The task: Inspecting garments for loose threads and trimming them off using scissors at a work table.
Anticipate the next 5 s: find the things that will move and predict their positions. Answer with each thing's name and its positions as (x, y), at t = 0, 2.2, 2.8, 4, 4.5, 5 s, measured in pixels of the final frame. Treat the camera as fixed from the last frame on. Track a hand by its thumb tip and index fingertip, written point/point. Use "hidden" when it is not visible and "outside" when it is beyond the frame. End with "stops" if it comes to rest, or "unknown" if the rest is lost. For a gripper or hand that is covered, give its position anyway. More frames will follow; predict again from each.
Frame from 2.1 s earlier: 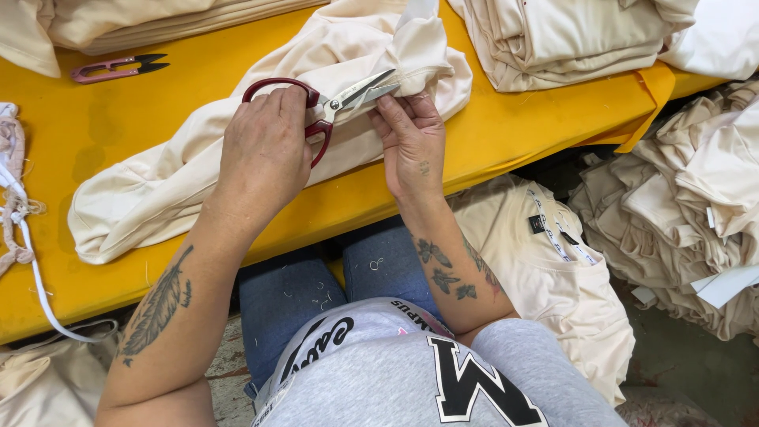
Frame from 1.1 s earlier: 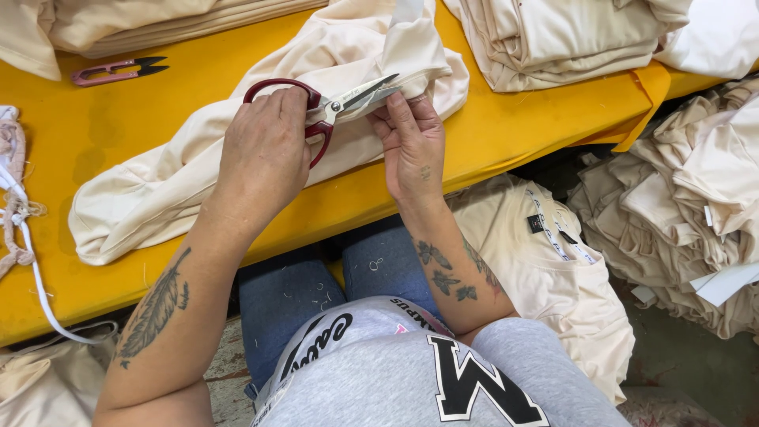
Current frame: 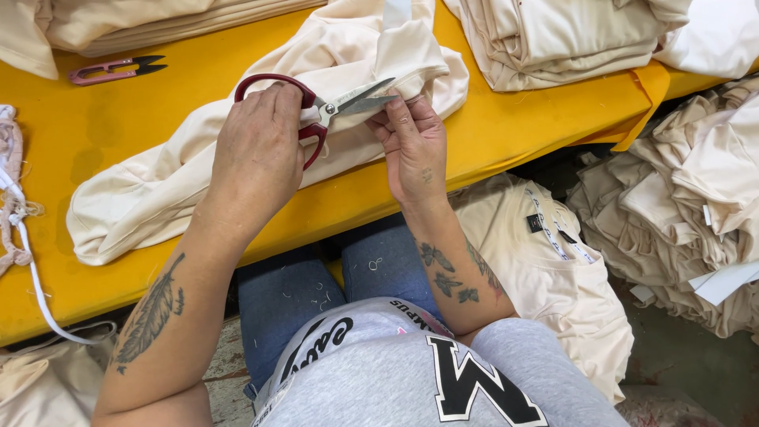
red-handled scissors: (318, 113) (32, 167) hidden hidden hidden hidden
cream shirt with white tag: (279, 136) (321, 74) (304, 66) (312, 66) (312, 64) (320, 64)
left hand: (289, 137)/(300, 105) (240, 40)/(237, 1) (240, 38)/(246, 16) unknown
right hand: (392, 92)/(389, 87) outside outside outside outside outside

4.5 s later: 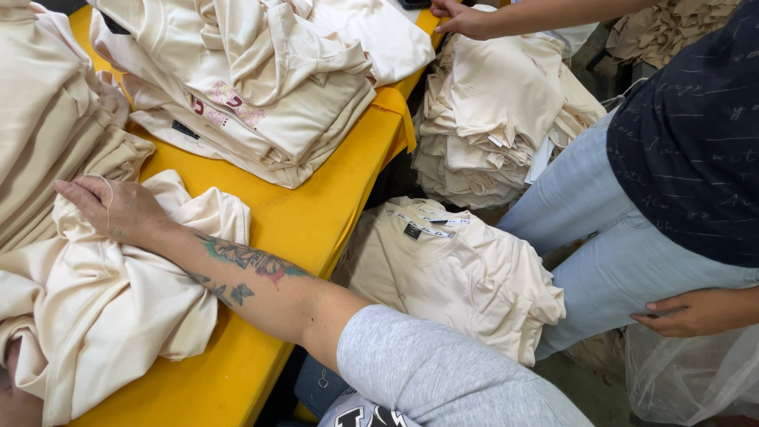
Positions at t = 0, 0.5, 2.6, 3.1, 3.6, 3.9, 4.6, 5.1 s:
cream shirt with white tag: (119, 294) (126, 291) (117, 308) (117, 305) (110, 305) (45, 320) (65, 319) (65, 304)
right hand: (59, 191)/(73, 203) (57, 186)/(67, 200) (45, 197)/(57, 210) (46, 196)/(60, 210) (48, 203)/(56, 210) (148, 116)/(127, 120) (139, 117)/(153, 120) (139, 112)/(127, 111)

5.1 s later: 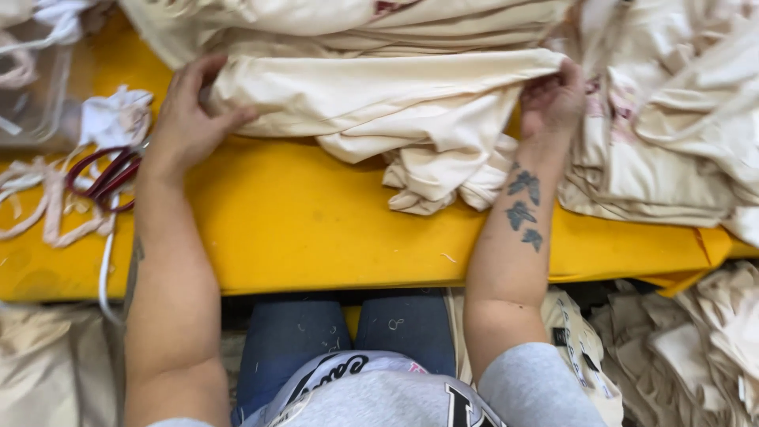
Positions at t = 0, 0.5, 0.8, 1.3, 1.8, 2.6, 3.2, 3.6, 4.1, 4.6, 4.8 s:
red-handled scissors: (116, 170) (116, 170) (116, 170) (116, 170) (140, 163) (367, 82) (391, 79) (393, 79) (394, 77) (390, 73) (398, 73)
cream shirt with white tag: (397, 113) (379, 105) (378, 109) (380, 114) (381, 110) (392, 119) (397, 121) (400, 120) stops
left hand: (249, 113)/(221, 63) (167, 74)/(165, 75) (161, 74)/(166, 74) (126, 85)/(125, 76) (144, 180)/(117, 180) (338, 107)/(349, 72) (363, 101)/(372, 71) (368, 94)/(369, 74) (356, 94)/(363, 78) (353, 96)/(362, 72) (364, 90)/(371, 71)
right hand: (560, 59)/(552, 50) (564, 68)/(552, 54) (562, 68)/(546, 56) (493, 77)/(495, 87) (458, 72)/(456, 75) (438, 78)/(441, 70) (441, 77)/(442, 69) (439, 78)/(441, 69) (440, 78)/(442, 68) (452, 69)/(457, 58) (455, 69)/(461, 56)

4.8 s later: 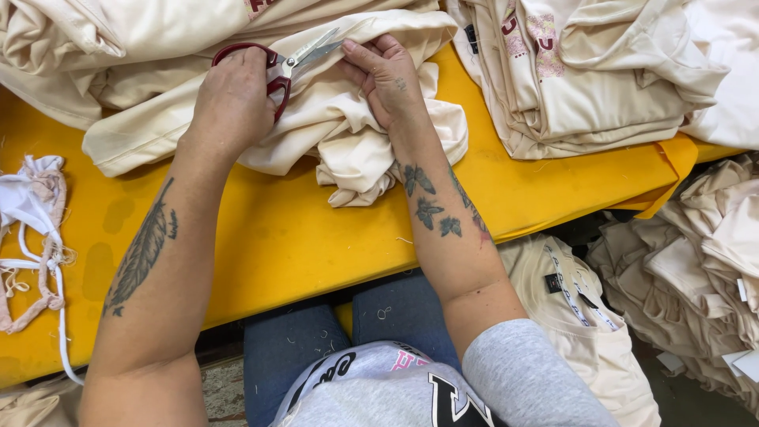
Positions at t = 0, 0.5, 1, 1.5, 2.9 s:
red-handled scissors: (283, 65) (295, 60) (294, 63) (98, 143) (18, 272)
cream shirt with white tag: (311, 107) (310, 107) (312, 108) (302, 107) (294, 194)
left hand: (262, 92)/(263, 70) (268, 90)/(274, 63) (272, 93)/(270, 76) (105, 168)/(86, 154) (197, 228)/(197, 213)
right hand: (345, 44)/(350, 29) (343, 48)/(348, 34) (343, 48)/(347, 34) (373, 24)/(375, 22) (425, 206)/(405, 195)

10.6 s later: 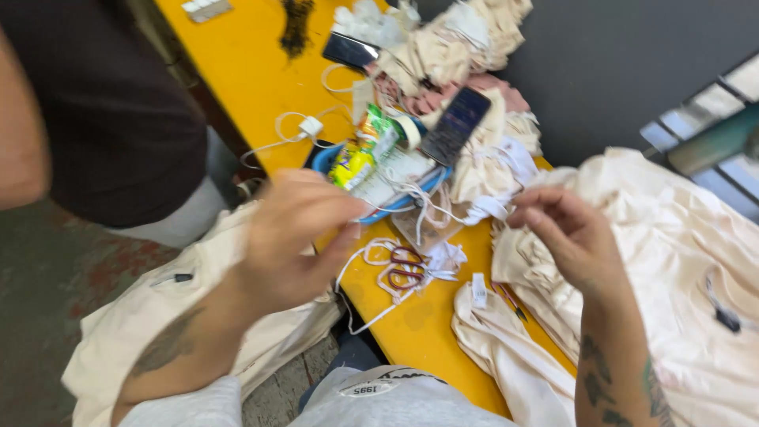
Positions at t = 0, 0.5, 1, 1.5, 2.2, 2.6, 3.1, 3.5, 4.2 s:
red-handled scissors: (409, 268) (409, 268) (409, 268) (409, 268) (409, 268) (409, 251) (456, 298) (606, 420) (495, 373)
cream shirt with white tag: (516, 356) (554, 398) (547, 410) (548, 420) (526, 390) (529, 390) (545, 411) outside outside
left hand: (352, 232)/(361, 217) (484, 340)/(496, 331) (484, 351)/(495, 334) (472, 325)/(465, 325) (427, 277)/(428, 275) (392, 260)/(389, 243) (444, 315)/(451, 305) outside/(609, 420) (494, 394)/(497, 377)
right hand: (527, 217)/(518, 203) (503, 350)/(505, 348) outside outside outside outside outside outside outside

